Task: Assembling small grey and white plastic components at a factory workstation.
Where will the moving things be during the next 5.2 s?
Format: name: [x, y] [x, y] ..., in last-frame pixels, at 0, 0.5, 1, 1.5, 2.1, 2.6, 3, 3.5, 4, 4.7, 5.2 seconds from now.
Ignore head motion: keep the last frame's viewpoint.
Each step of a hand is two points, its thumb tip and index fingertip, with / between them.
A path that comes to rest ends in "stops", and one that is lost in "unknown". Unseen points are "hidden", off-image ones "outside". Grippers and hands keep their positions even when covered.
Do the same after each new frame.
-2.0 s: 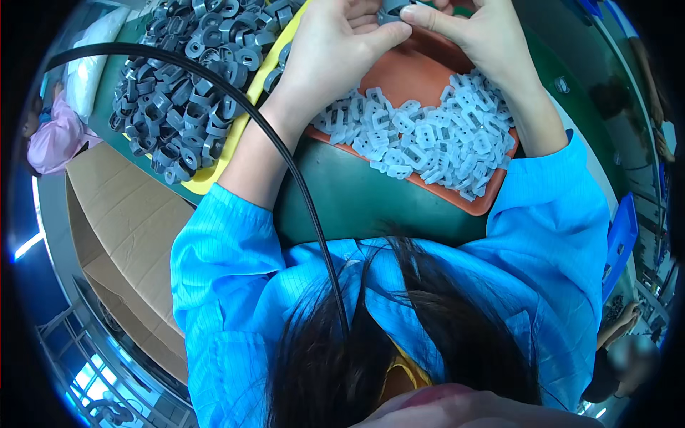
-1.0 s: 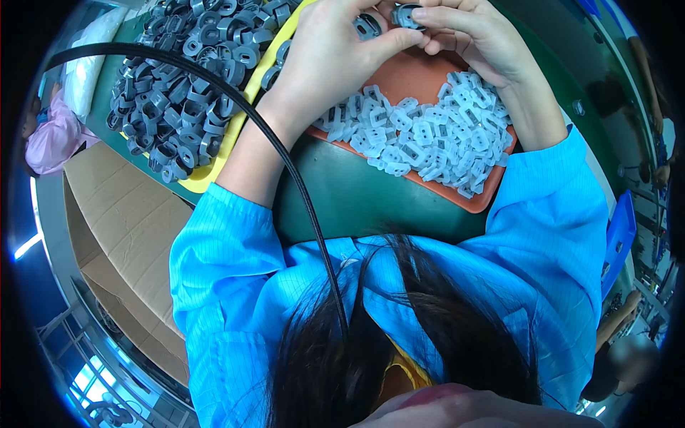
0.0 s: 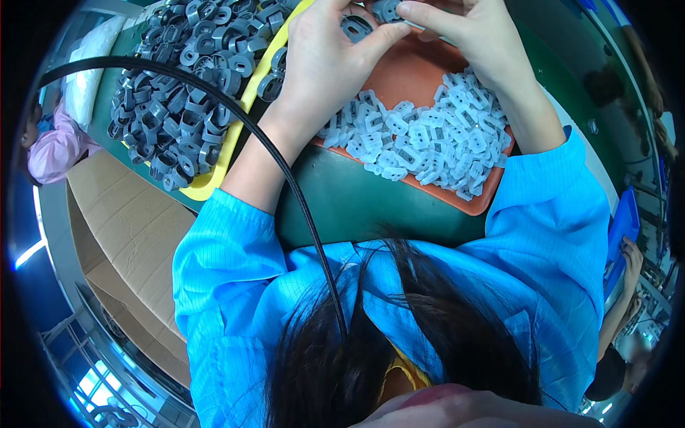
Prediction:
grey plastic housing: [387, 10] [384, 18] [405, 10] [430, 13] [530, 41] stops
grey plastic housing: [355, 27] [350, 36] [353, 30] [358, 30] [362, 18] [366, 8] [391, 21] [395, 27] [402, 35] [478, 44] [534, 60]
white plastic insert: hidden hidden hidden hidden hidden [390, 9] [389, 20] [400, 26] hidden hidden hidden
left hand: [394, 32]/outside [397, 39]/[390, 5] [389, 37]/outside [393, 33]/outside [350, 2]/outside [379, 25]/outside [389, 42]/[392, 8] [400, 44]/[410, 5] [416, 54]/[429, 13] [294, 15]/outside [358, 14]/outside
right hand: [398, 10]/[397, 5] [393, 20]/[388, 17] [406, 17]/[386, 6] [419, 6]/outside [346, 66]/[359, 57] [400, 6]/[402, 19] [395, 14]/[404, 17] [399, 18]/[391, 23] [422, 38]/[407, 14] [416, 7]/[416, 3] [368, 84]/[363, 76]

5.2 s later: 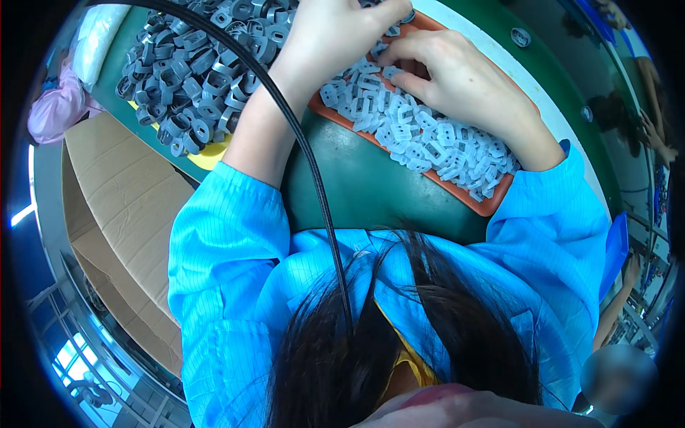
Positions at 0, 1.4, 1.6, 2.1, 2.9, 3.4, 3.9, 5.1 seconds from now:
grey plastic housing: [405, 15] [436, 32] [451, 39] hidden hidden hidden [612, 166] [612, 166]
grey plastic housing: hidden [398, 28] [416, 28] [414, 24] [411, 19] [412, 27] [423, 26] hidden
white plastic insert: [392, 73] [432, 31] [448, 38] hidden hidden hidden hidden hidden
white plastic insert: hidden hidden hidden hidden [441, 21] [436, 20] [425, 27] hidden
left hand: [402, 7]/outside [421, 48]/[436, 10] [432, 46]/[446, 23] [415, 15]/[426, 7] [423, 31]/outside [418, 47]/[424, 18] [417, 36]/[420, 13] [395, 15]/outside
right hand: [398, 75]/[394, 67] [431, 33]/[426, 24] [441, 47]/[435, 29] [496, 15]/[498, 1] [434, 13]/[430, 11] [435, 24]/[440, 28] [423, 31]/[431, 40] [496, 18]/[498, 13]

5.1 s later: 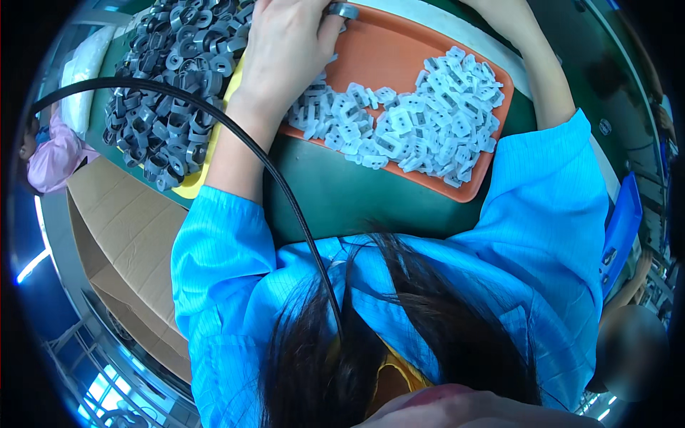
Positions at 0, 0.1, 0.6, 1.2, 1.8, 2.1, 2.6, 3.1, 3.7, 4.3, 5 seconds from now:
grey plastic housing: [342, 10] outside [367, 23] [370, 13] [411, 64] outside [494, 14] [555, 63] stops
grey plastic housing: hidden hidden hidden hidden [337, 34] [337, 34] [341, 34] [377, 11] [385, 18] [356, 13] [323, 11]
grey plastic housing: hidden hidden hidden hidden hidden [318, 50] [327, 44] [346, 23] [361, 44] hidden hidden
white plastic insert: hidden hidden [440, 40] [380, 12] [423, 66] outside hidden hidden hidden hidden hidden
left hand: [334, 15]/outside [349, 5]/[345, 1] [376, 24]/[380, 7] [387, 32]/[370, 3] [412, 83]/[434, 51] [281, 7]/outside [337, 39]/[323, 13] [380, 28]/[374, 17] [378, 24]/[387, 20] [374, 156]/[399, 141] [313, 14]/[322, 2]
right hand: outside [458, 6]/outside [439, 34]/[432, 27] [384, 15]/[387, 17] [430, 72]/[415, 51] [440, 2]/outside outside [452, 97]/[451, 83] [451, 105]/[430, 74] [435, 135]/[415, 82] [425, 89]/[426, 40]

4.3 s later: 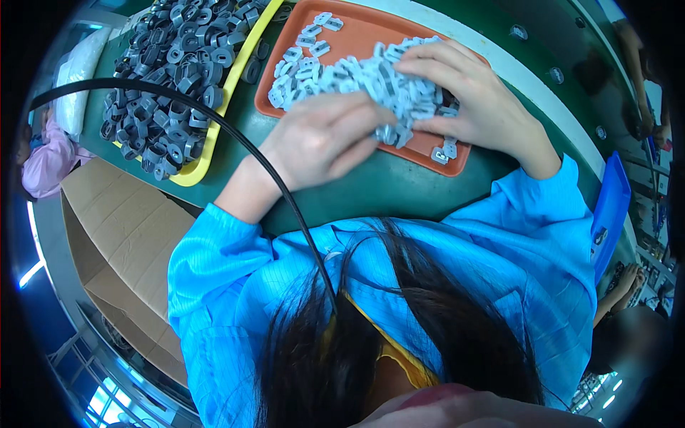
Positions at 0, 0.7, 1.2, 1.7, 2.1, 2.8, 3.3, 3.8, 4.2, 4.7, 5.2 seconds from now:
grey plastic housing: [341, 9] [312, 8] outside [344, 2] outside outside outside outside [368, 22] outside outside
grey plastic housing: hidden hidden hidden hidden hidden [309, 16] [319, 16] [320, 17] [339, 23] outside outside
left hand: [361, 138]/[384, 122] [302, 12]/[310, 1] outside [340, 8]/outside outside [339, 11]/outside [347, 17]/outside [349, 23]/outside [364, 42]/[359, 7] [322, 2]/outside [332, 6]/outside
right hand: [418, 118]/[396, 68] [406, 74]/[405, 30] [361, 55]/[358, 43] [390, 73]/[383, 61] [403, 8]/outside outside outside outside/[349, 6] [377, 34]/[360, 20] [368, 2]/outside outside

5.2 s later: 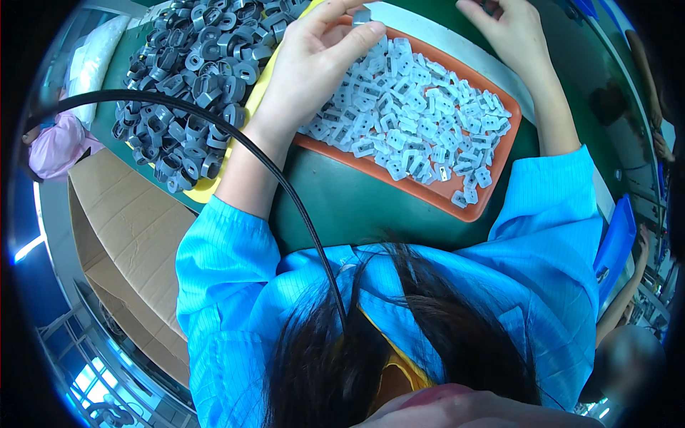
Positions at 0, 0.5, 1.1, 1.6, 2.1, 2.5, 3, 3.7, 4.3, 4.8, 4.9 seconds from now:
grey plastic housing: [511, 64] [588, 124] [588, 124] [588, 124] [588, 124] [588, 124] [588, 124] [588, 124] [588, 124] hidden hidden
grey plastic housing: [361, 15] [384, 36] [381, 27] [387, 35] [406, 48] [408, 57] [417, 50] [475, 16] [569, 104] stops
grey plastic housing: hidden hidden hidden hidden hidden hidden hidden hidden [408, 26] [380, 21] [381, 20]
grey plastic housing: hidden hidden hidden hidden hidden hidden hidden hidden [379, 31] [342, 23] [331, 24]
white plastic insert: hidden [415, 62] [393, 20] [390, 32] [406, 46] [409, 55] [420, 49] hidden hidden hidden hidden
left hand: [370, 27]/[371, 1] [385, 42]/[390, 24] [392, 47]/[376, 11] [401, 53]/[391, 13] [405, 76]/[410, 29] [409, 95]/[430, 44] [425, 81]/[438, 29] [275, 39]/[274, 22] [364, 37]/[385, 8] [372, 19]/[371, 4] [378, 18]/[376, 6]
right hand: [460, 6]/[465, 4] [428, 69]/[420, 54] [398, 26]/[394, 20] [391, 23]/[388, 24] [407, 41]/[396, 41] [413, 63]/[399, 46] [431, 49]/[420, 30] [481, 11]/[482, 1] [437, 81]/[420, 63] [425, 26]/[417, 22] [429, 19]/[418, 14]

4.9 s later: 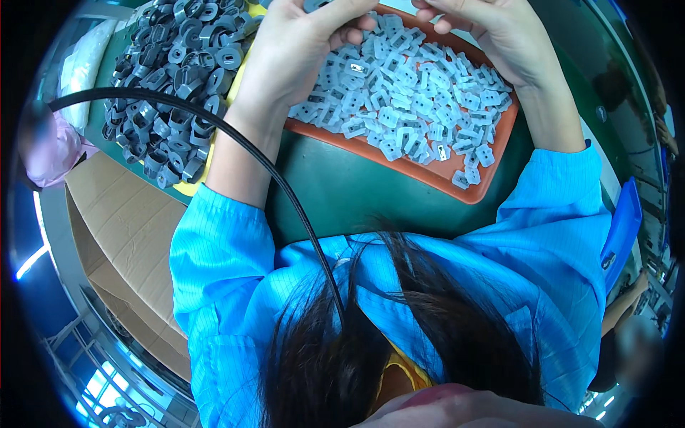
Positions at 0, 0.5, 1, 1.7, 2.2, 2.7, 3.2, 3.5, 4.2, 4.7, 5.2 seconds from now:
grey plastic housing: outside outside [410, 2] [411, 8] hidden hidden hidden hidden [569, 54] stops
grey plastic housing: [316, 4] [362, 20] [383, 34] outside outside outside [398, 2] [400, 9] [417, 47] [399, 12] hidden
grey plastic housing: hidden hidden hidden outside [339, 13] [349, 16] [363, 20] [367, 27] [368, 48] [359, 32] [340, 2]
white plastic insert: hidden hidden hidden hidden hidden [412, 56] outside [400, 9] [417, 47] [399, 12] hidden
left hand: outside outside outside/[408, 4] outside outside outside [403, 36]/outside [400, 39]/outside [411, 69]/[422, 27] [403, 41]/outside [342, 10]/outside
right hand: outside outside [404, 10]/[407, 9] [406, 21]/[403, 7] outside [419, 49]/[436, 44] outside [409, 8]/[418, 7] [420, 58]/[406, 40] [431, 9]/[404, 1] outside

